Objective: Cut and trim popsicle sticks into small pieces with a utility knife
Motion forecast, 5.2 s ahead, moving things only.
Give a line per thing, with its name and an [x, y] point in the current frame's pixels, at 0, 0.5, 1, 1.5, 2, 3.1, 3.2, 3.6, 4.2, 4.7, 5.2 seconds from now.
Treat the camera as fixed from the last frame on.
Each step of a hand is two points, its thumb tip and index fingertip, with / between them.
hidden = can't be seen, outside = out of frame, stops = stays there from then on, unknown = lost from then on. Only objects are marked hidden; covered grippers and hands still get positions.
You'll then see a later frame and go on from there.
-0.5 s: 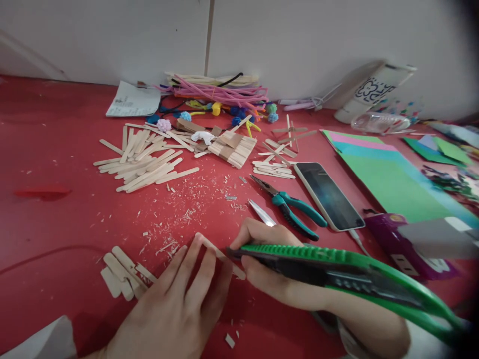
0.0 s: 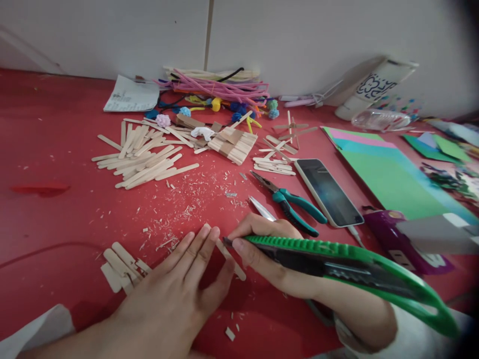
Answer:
green utility knife: [329, 265] [329, 272] [328, 280] [340, 281] [338, 279] [342, 277] [342, 280] [337, 282] [338, 284] [342, 287] [327, 308]
right hand: [233, 242]/[233, 250] [229, 241]/[233, 253] [234, 246]/[233, 252] [241, 246]/[239, 255] [236, 245]/[236, 257] [242, 245]/[243, 258] [239, 244]/[240, 258] [237, 247]/[237, 259] [238, 249]/[238, 260] [240, 250]/[238, 261] [235, 256]/[235, 266]

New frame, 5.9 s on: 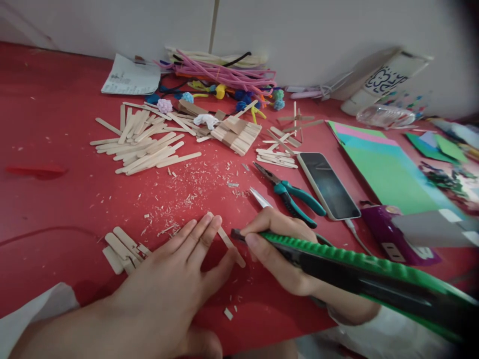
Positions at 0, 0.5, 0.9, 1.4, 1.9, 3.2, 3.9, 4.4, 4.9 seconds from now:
green utility knife: [348, 271] [340, 272] [336, 273] [365, 252] [369, 251] [349, 234] [345, 263] [341, 262] [333, 278]
wooden popsicle stick: [230, 245] [230, 245] [229, 242] [230, 245] [229, 234] [229, 238] [230, 246] stops
left hand: [223, 352]/[233, 250] [219, 357]/[235, 249] [216, 356]/[234, 250] [216, 349]/[233, 249] [184, 235]/[203, 223] [220, 341]/[232, 249] [222, 348]/[236, 251] [221, 348]/[237, 253] [222, 348]/[235, 256]
right hand: [249, 234]/[249, 246] [241, 239]/[239, 247] [233, 235]/[238, 245] [263, 222]/[263, 236] [256, 220]/[256, 232] [251, 210]/[252, 221] [240, 230]/[240, 241] [238, 230]/[239, 240] [236, 235]/[236, 241]

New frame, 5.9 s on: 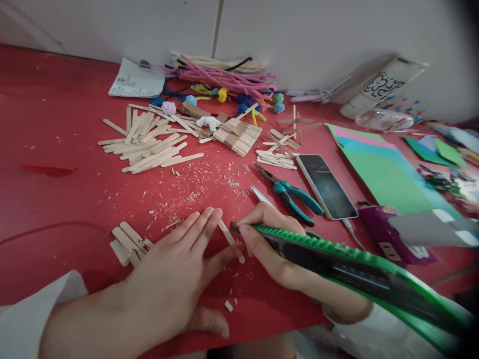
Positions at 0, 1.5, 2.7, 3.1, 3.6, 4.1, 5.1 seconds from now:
green utility knife: [341, 264] [342, 261] [334, 273] [330, 270] [339, 254] [334, 272] [337, 252]

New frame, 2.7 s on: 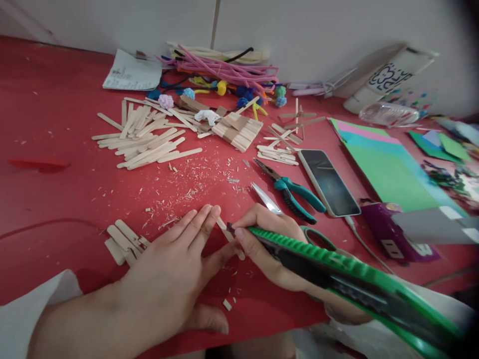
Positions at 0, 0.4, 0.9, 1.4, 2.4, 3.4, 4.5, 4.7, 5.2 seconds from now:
green utility knife: [337, 273] [332, 270] [343, 253] [337, 272] [341, 251] [329, 232] [337, 221] [330, 220] [340, 219]
wooden popsicle stick: [230, 237] [229, 237] [230, 238] [230, 237] [230, 237] [230, 236] [232, 231] [232, 231] [236, 226]
left hand: [231, 329]/[234, 242] [230, 330]/[233, 241] [234, 327]/[237, 238] [231, 329]/[230, 240] [232, 328]/[238, 240] [230, 327]/[231, 240] [233, 302]/[220, 222] [229, 287]/[221, 224] [229, 274]/[223, 221]
right hand: [239, 230]/[238, 237] [233, 226]/[237, 237] [241, 223]/[244, 236] [236, 228]/[239, 239] [240, 228]/[240, 234] [232, 219]/[239, 234] [274, 188]/[268, 189] [278, 189]/[272, 193] [284, 189]/[277, 195]

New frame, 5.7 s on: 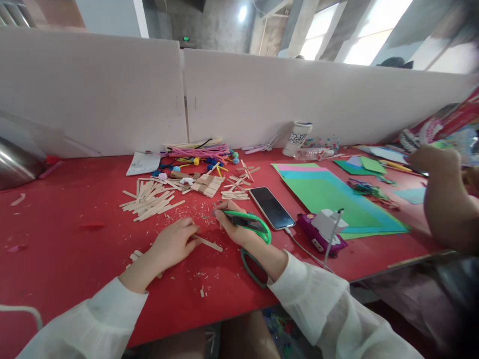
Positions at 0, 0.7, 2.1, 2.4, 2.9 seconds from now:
green utility knife: [245, 221] [247, 184] [232, 231] [226, 220] [221, 233]
wooden popsicle stick: [207, 242] [198, 212] [190, 216] [196, 221] [203, 241]
left hand: [199, 238]/[196, 241] [192, 221]/[191, 225] [197, 221]/[189, 217] [202, 226]/[196, 223] [193, 250]/[194, 248]
right hand: [217, 211]/[217, 214] [214, 188]/[217, 191] [205, 220]/[199, 213] [205, 209]/[202, 199] [203, 224]/[197, 221]

